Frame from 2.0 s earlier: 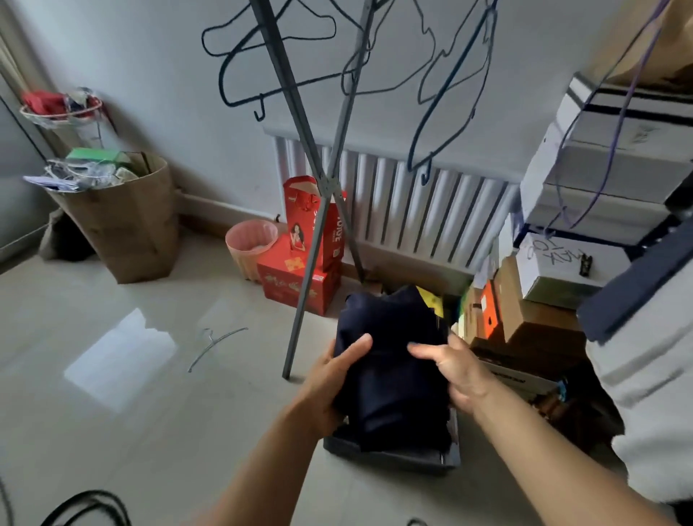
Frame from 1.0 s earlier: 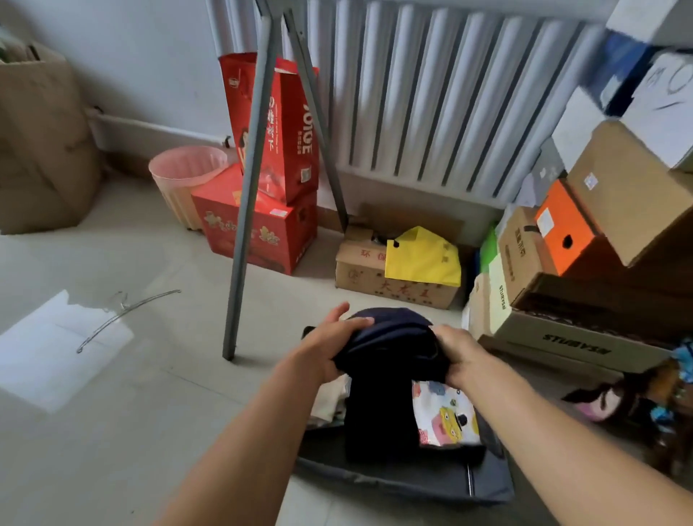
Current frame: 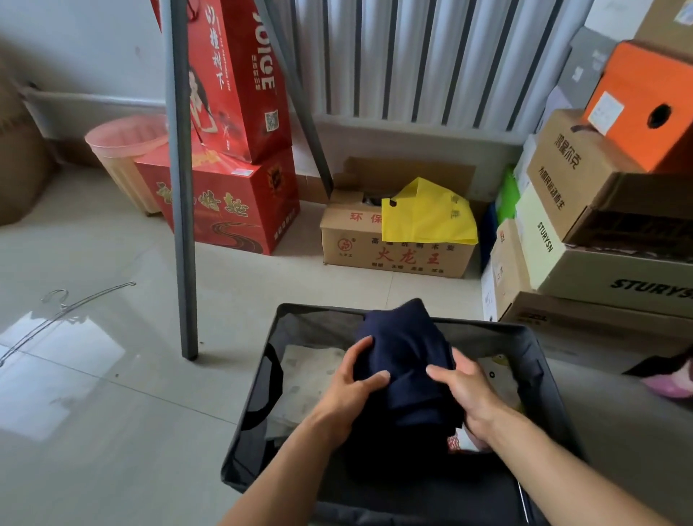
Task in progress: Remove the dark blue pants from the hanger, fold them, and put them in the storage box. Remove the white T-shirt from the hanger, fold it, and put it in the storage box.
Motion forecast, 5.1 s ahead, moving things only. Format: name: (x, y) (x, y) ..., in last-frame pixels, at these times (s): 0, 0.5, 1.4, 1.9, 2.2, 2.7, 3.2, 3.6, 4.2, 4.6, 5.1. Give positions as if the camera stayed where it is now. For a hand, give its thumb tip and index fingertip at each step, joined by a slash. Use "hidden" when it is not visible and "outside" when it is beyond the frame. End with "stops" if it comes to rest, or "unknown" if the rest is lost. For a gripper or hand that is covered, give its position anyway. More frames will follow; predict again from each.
dark blue pants: (405, 367) (395, 389) (356, 353) (356, 353) hidden hidden hidden hidden hidden hidden hidden
left hand: (391, 374)/(377, 340) (381, 440)/(363, 394) (370, 400)/(368, 386) (201, 364)/(211, 329) unknown
right hand: (426, 373)/(423, 351) (422, 426)/(432, 385) (382, 393)/(383, 378) (278, 367)/(274, 335) unknown

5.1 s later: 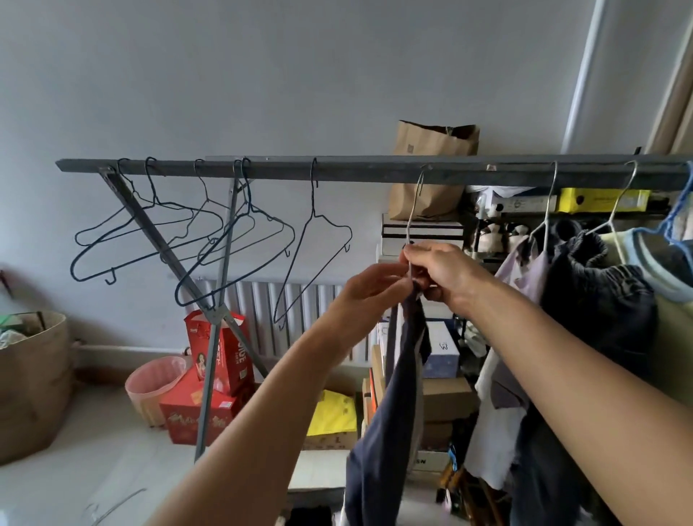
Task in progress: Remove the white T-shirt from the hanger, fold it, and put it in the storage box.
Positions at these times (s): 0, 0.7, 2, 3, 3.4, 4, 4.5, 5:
white T-shirt with navy sleeves: (390, 412) (337, 427) (305, 396) (316, 360) (322, 366) (347, 373) (345, 366) (327, 377)
white wire hanger: (409, 241) (386, 258) (389, 204) (381, 221) stops
left hand: (409, 284)/(418, 277) (402, 340)/(361, 334) (322, 315)/(328, 321) (316, 273)/(330, 274) (306, 286)/(324, 276) (313, 340)/(308, 340) (238, 311)/(239, 316) (231, 273)/(231, 287)
right hand: (403, 250)/(398, 262) (380, 271)/(373, 280) (393, 196)/(388, 202) (305, 266)/(314, 273) (326, 272)/(325, 292) (315, 266)/(320, 280) (393, 222)/(382, 236) (391, 243)/(388, 262)

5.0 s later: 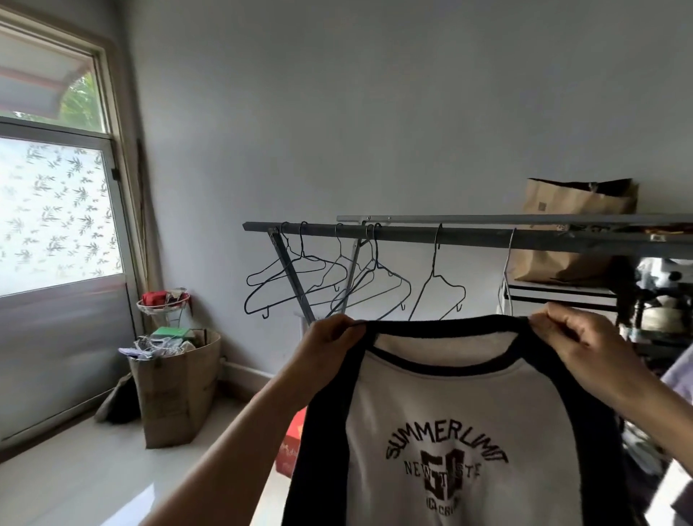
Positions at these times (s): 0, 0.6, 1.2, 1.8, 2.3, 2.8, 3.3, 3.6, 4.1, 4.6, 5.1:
white T-shirt with navy sleeves: (449, 445) (435, 467) (444, 482) (458, 511) (446, 476) (415, 485) (433, 469) (427, 469) (410, 468) (422, 462) (430, 466)
left hand: (365, 326)/(365, 338) (367, 326)/(364, 329) (392, 325)/(397, 355) (422, 321)/(451, 355) (466, 346)/(446, 348) (477, 325)/(450, 328) (459, 307)/(427, 313) (459, 307)/(433, 314) (453, 307)/(434, 315) (457, 308)/(442, 320) (432, 329)/(405, 337)
right hand: (524, 316)/(520, 335) (534, 311)/(521, 328) (483, 331)/(497, 361) (431, 330)/(437, 354) (449, 341)/(442, 339) (486, 394)/(483, 400) (470, 396)/(468, 384) (485, 396)/(494, 390) (456, 434)/(452, 418) (464, 417)/(470, 368) (489, 359)/(483, 383)

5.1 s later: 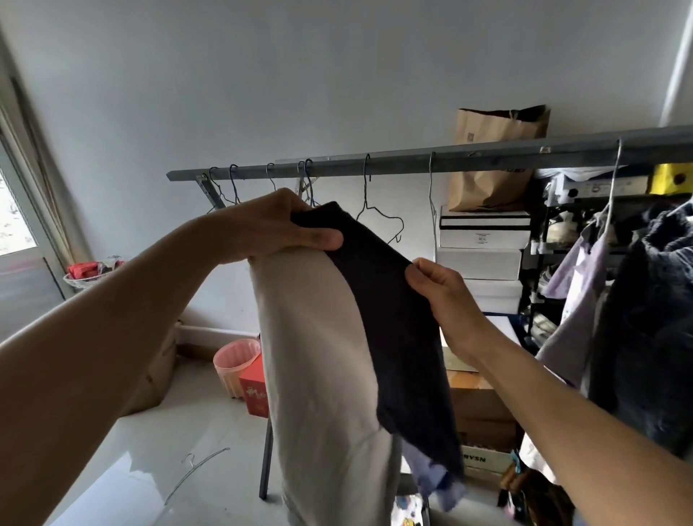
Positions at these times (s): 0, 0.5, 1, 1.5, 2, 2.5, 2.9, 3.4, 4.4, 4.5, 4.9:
white T-shirt with navy sleeves: (352, 358) (368, 356) (369, 358) (376, 390) (388, 404) (383, 392) (378, 399) (409, 385) (365, 366) (360, 364) (389, 388)
left hand: (345, 242)/(323, 253) (377, 191)/(371, 223) (275, 169)/(342, 202) (347, 297)/(359, 303) (337, 291)/(328, 289) (340, 314)/(339, 313) (337, 271)/(343, 282) (318, 282)/(322, 285) (340, 340)/(358, 351) (329, 341)/(357, 345) (381, 373)/(370, 363)
right hand: (402, 266)/(397, 288) (389, 240)/(377, 267) (366, 251)/(358, 258) (381, 267)/(373, 288) (388, 322)/(385, 280) (399, 316)/(399, 304) (404, 298)/(397, 290) (405, 304)/(402, 306) (394, 356)/(385, 366) (395, 366)/(389, 376) (435, 358)/(441, 354)

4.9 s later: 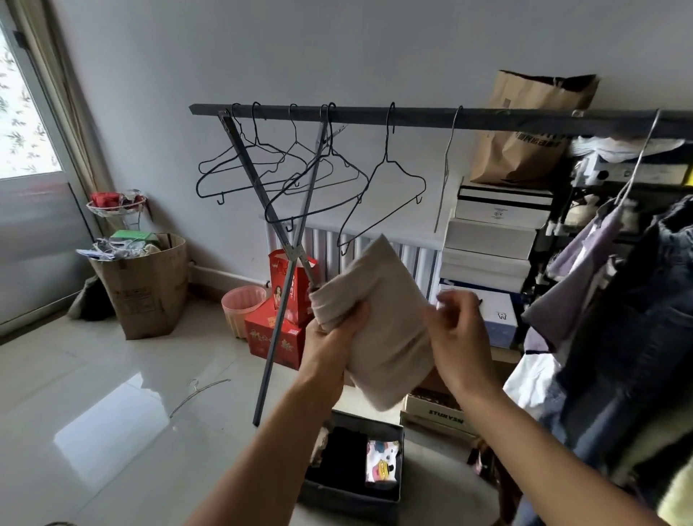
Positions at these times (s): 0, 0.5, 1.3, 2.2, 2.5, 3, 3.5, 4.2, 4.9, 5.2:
white T-shirt with navy sleeves: (379, 323) (339, 387) (275, 354) (267, 316) (303, 319) (304, 379) (326, 397) (345, 438) (340, 447) (334, 436)
left hand: (373, 308)/(364, 300) (366, 344)/(361, 337) (303, 339)/(301, 335) (252, 306)/(238, 293) (304, 358)/(300, 376) (304, 349)/(306, 367) (292, 381)/(300, 388) (336, 456)/(335, 446) (326, 467)/(331, 455) (335, 448)/(332, 441)
right hand: (426, 302)/(433, 300) (339, 324)/(346, 311) (302, 275)/(304, 277) (294, 323)/(292, 332) (323, 315)/(324, 318) (313, 367)/(314, 371) (340, 386)/(337, 390) (362, 450)/(360, 443) (354, 466)/(362, 452) (350, 447)/(355, 439)

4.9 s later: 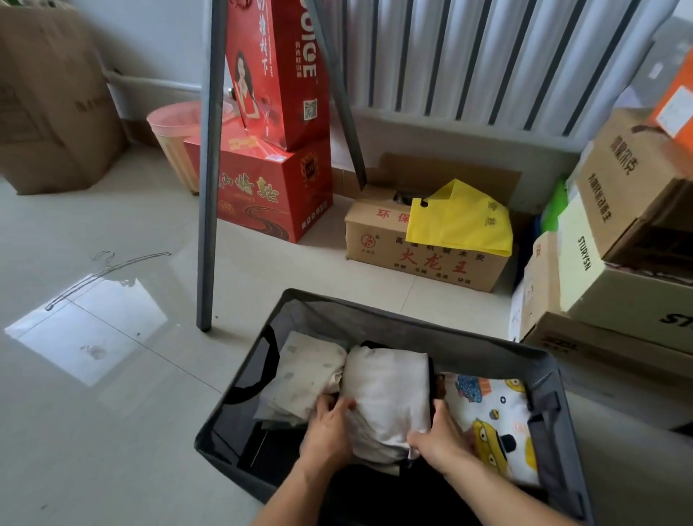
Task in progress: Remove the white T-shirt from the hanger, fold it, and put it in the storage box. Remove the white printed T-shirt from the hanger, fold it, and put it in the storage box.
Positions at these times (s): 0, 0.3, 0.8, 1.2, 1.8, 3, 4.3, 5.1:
left hand: (342, 435)/(355, 403) (368, 399)/(360, 377) (197, 427)/(217, 394) unknown
right hand: (414, 435)/(430, 399) (410, 398)/(421, 376) (253, 417)/(234, 402) unknown

